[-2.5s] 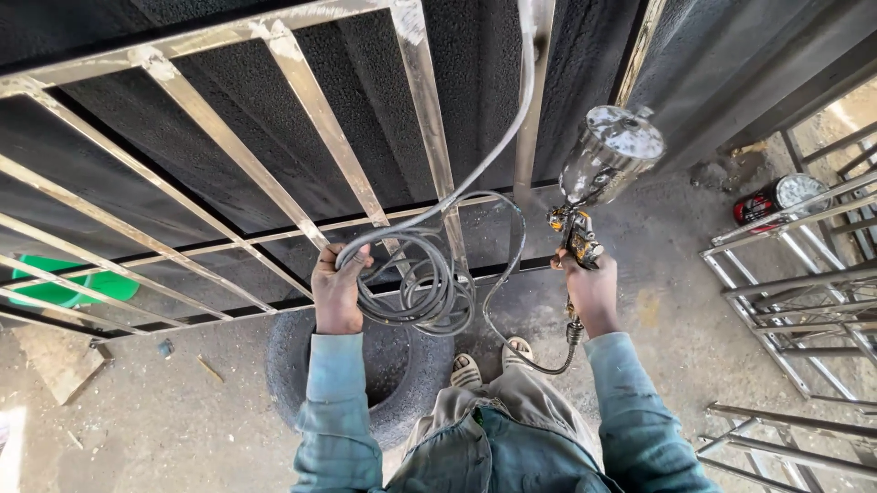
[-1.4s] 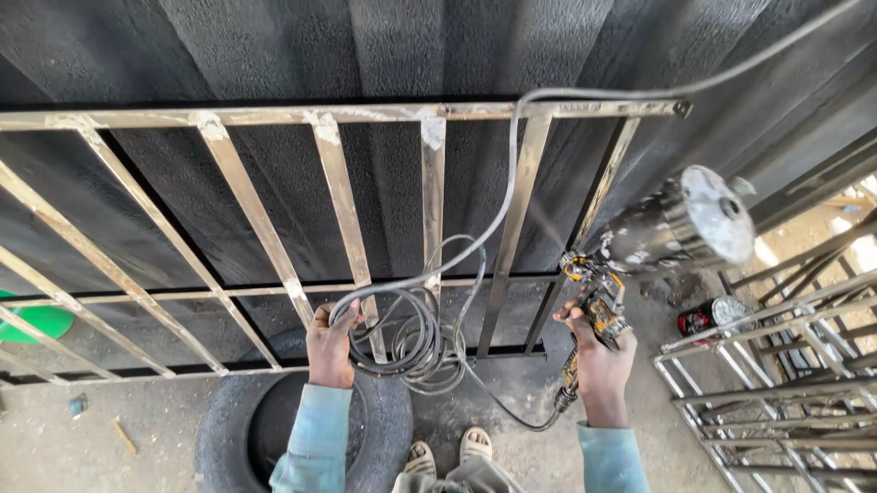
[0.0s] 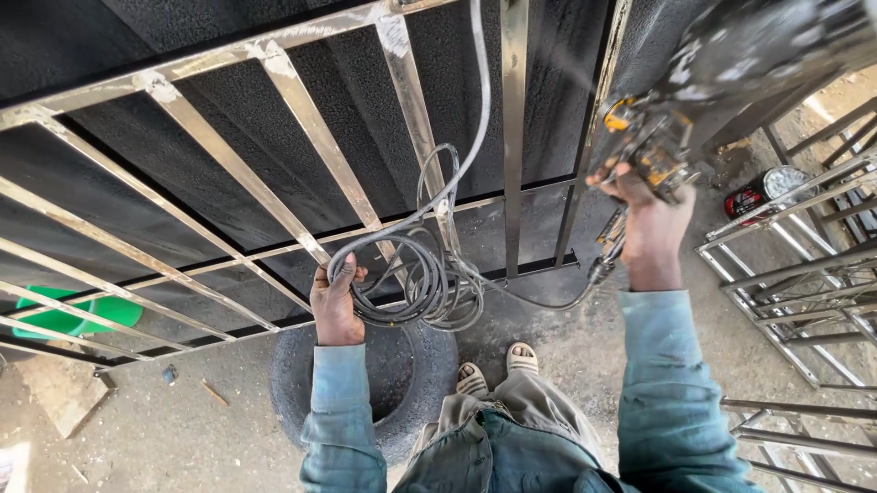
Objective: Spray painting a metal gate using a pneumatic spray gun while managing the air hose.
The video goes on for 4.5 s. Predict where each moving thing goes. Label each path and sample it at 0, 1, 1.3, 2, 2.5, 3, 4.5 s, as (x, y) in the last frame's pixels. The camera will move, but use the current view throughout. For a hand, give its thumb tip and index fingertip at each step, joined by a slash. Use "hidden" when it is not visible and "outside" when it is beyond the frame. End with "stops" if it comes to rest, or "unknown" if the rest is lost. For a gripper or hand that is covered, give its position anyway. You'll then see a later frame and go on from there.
spray gun with metal paint cup: (678, 110) (617, 192) (663, 117) (690, 49) (621, 53) (643, 64) (629, 12)
coiled grey air hose: (406, 278) (402, 290) (401, 284) (380, 274) (363, 272) (352, 279) (333, 289)
left hand: (350, 254)/(345, 266) (346, 265)/(340, 277) (338, 260)/(337, 272) (313, 257)/(316, 267) (296, 256)/(297, 266) (282, 261)/(283, 272) (248, 273)/(252, 285)
right hand: (616, 166)/(625, 144) (580, 225)/(581, 220) (605, 162)/(611, 155) (615, 119)/(619, 108) (549, 141)/(554, 129) (568, 143)/(573, 127) (560, 121)/(560, 103)

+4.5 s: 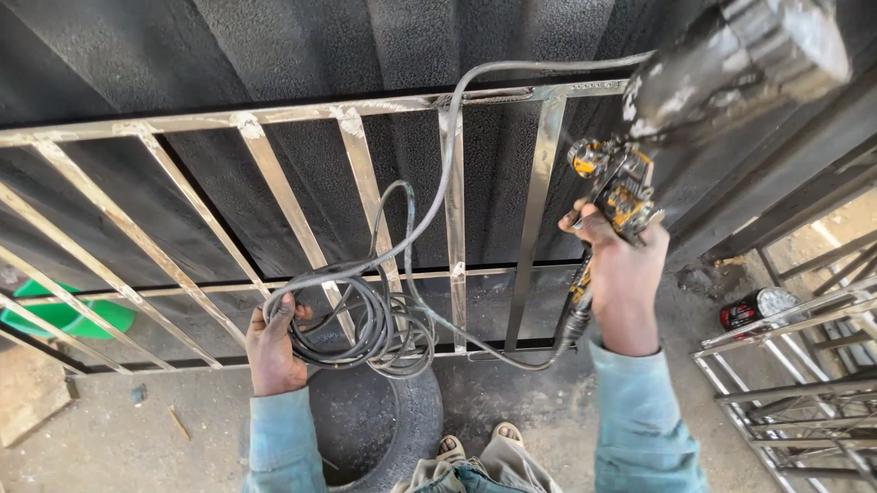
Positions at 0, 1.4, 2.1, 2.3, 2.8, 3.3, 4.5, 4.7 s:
spray gun with metal paint cup: (650, 137) (567, 85) (613, 77) (636, 78) (614, 83) (524, 132) (415, 201) (402, 199)
coiled grey air hose: (354, 323) (343, 306) (354, 311) (347, 313) (340, 314) (278, 323) (244, 327) (238, 331)
left hand: (283, 293)/(282, 306) (279, 275)/(283, 286) (292, 278)/(293, 282) (284, 283)/(285, 288) (268, 289)/(270, 295) (195, 292)/(206, 303) (157, 305)/(170, 318) (150, 310)/(163, 322)
right hand: (587, 208)/(588, 194) (546, 153)/(558, 146) (591, 136)/(588, 142) (613, 154)/(610, 154) (577, 160)/(580, 156) (490, 193)/(499, 183) (429, 244)/(441, 213) (423, 245)/(431, 217)

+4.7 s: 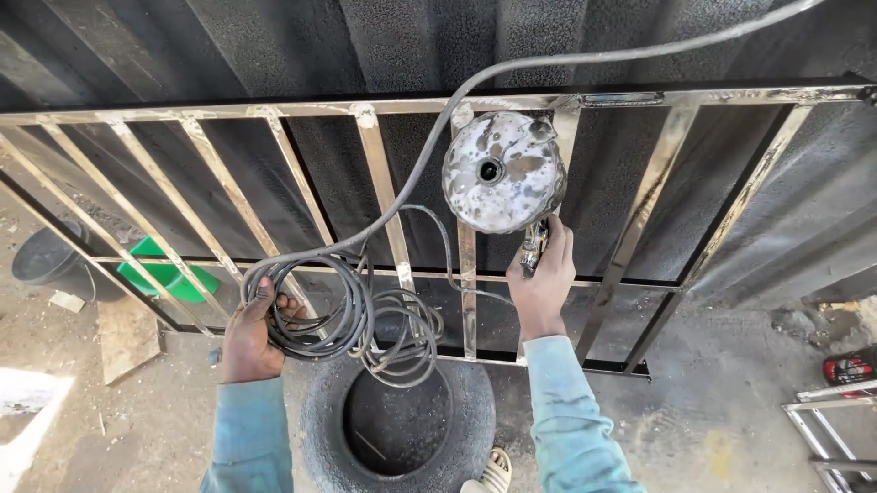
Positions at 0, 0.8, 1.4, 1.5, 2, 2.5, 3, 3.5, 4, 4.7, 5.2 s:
spray gun with metal paint cup: (515, 197) (517, 218) (656, 235) (657, 229) (596, 258) (564, 300) (558, 321) (571, 256) (574, 255) (586, 290) (617, 224)
coiled grey air hose: (334, 310) (317, 318) (340, 312) (341, 311) (340, 267) (343, 247) (337, 250) (341, 251) (341, 248) (345, 257) (348, 252)
left hand: (264, 279)/(273, 293) (243, 289)/(258, 303) (276, 278)/(285, 290) (280, 275)/(290, 288) (294, 223)/(298, 237) (306, 197)/(307, 207) (302, 202)/(300, 212) stops
right hand: (530, 246)/(546, 217) (523, 260)/(529, 240) (592, 284)/(599, 272) (593, 275)/(603, 259) (539, 283)/(537, 282) (522, 307)/(522, 309) (517, 326)/(518, 329) (520, 267)/(531, 266) (518, 270)/(536, 261) (541, 304)/(547, 302) (561, 243)/(576, 236)

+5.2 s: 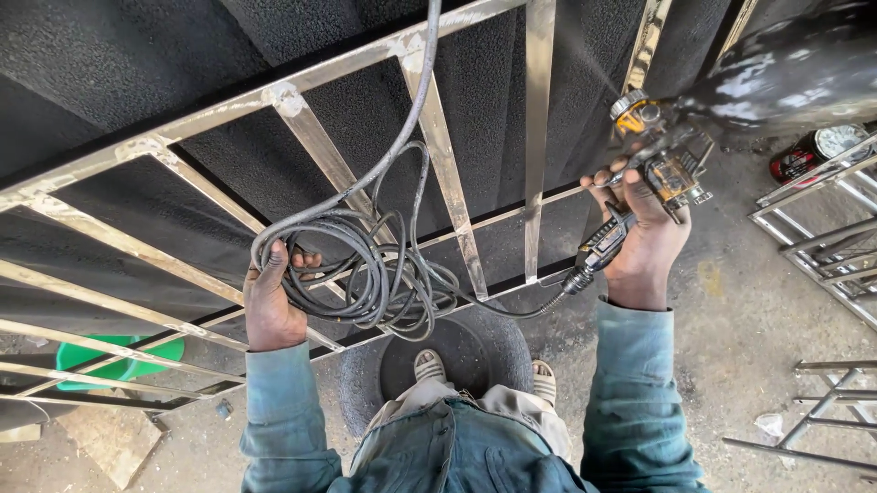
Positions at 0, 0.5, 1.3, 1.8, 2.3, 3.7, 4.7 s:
spray gun with metal paint cup: (692, 126) (640, 204) (630, 220) (698, 116) (653, 182) (488, 246) (470, 161)
coiled grey air hose: (354, 271) (353, 277) (369, 282) (361, 276) (355, 285) (353, 316) (350, 303)
left hand: (276, 243)/(283, 251) (284, 241)/(289, 250) (303, 244)/(305, 251) (289, 246)/(294, 254) (284, 252)/(290, 258) (296, 273)/(293, 284) (282, 279)/(281, 285)
right hand: (627, 172)/(634, 155) (591, 231)/(589, 230) (586, 248)/(590, 248) (637, 160)/(640, 151) (619, 211)/(619, 205) (507, 305)/(517, 264) (515, 226)/(518, 167)

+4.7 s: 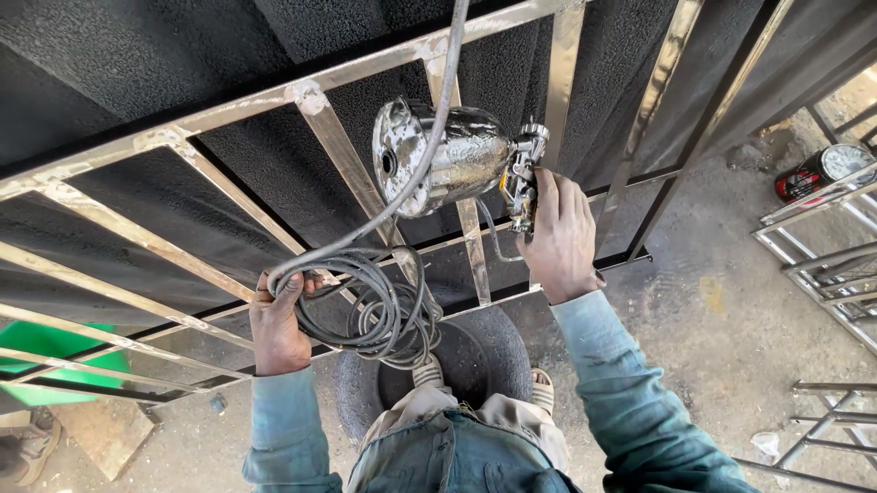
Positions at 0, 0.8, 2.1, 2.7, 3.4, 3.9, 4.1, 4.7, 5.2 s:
spray gun with metal paint cup: (491, 164) (504, 246) (560, 271) (586, 265) (580, 266) (549, 262) (587, 259) (659, 243) (639, 253)
coiled grey air hose: (362, 301) (373, 320) (363, 319) (356, 325) (353, 321) (367, 319) (361, 320) (378, 318) (383, 318)
left hand: (296, 273)/(294, 280) (325, 277)/(318, 285) (316, 280)/(309, 286) (308, 285)/(303, 291) (308, 283)/(302, 288) (322, 278)/(316, 285) (321, 280)/(314, 287) (330, 280)/(323, 287) (340, 275)/(333, 284)
right hand: (531, 231)/(539, 173) (515, 305)/(527, 266) (525, 307)/(525, 306) (551, 292)/(553, 290) (542, 292)/(543, 292) (522, 302)/(526, 300) (553, 289)/(558, 288) (617, 268)/(617, 268) (600, 275)/(601, 275)

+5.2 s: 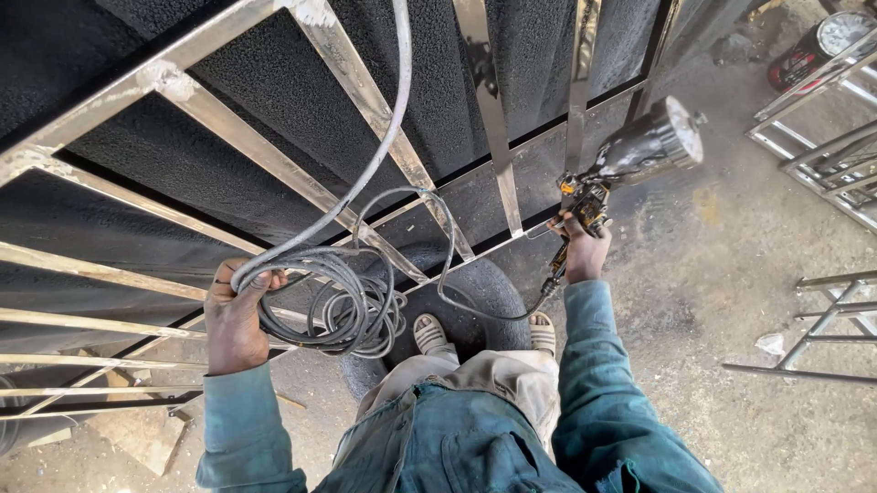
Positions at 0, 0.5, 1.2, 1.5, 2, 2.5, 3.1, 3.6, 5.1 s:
spray gun with metal paint cup: (603, 178) (610, 184) (597, 183) (604, 178) (598, 174) (545, 186) (524, 96) (485, 173) (483, 101)
coiled grey air hose: (326, 301) (327, 303) (331, 304) (325, 304) (327, 305) (297, 297) (266, 305) (270, 320) (276, 280)
left hand: (267, 265)/(263, 276) (271, 266)/(266, 274) (274, 270)/(268, 277) (270, 272)/(263, 280) (266, 274)/(261, 281) (225, 271)/(219, 279) (172, 289)/(172, 298) (193, 298)/(186, 306) (202, 259)/(201, 269)
right hand: (565, 210)/(566, 209) (573, 213)/(573, 213) (561, 216)/(564, 216) (564, 215)/(566, 215) (558, 208)/(559, 208) (513, 228)/(518, 224) (475, 177)/(477, 147) (472, 232)/(473, 228) (444, 178)/(447, 143)

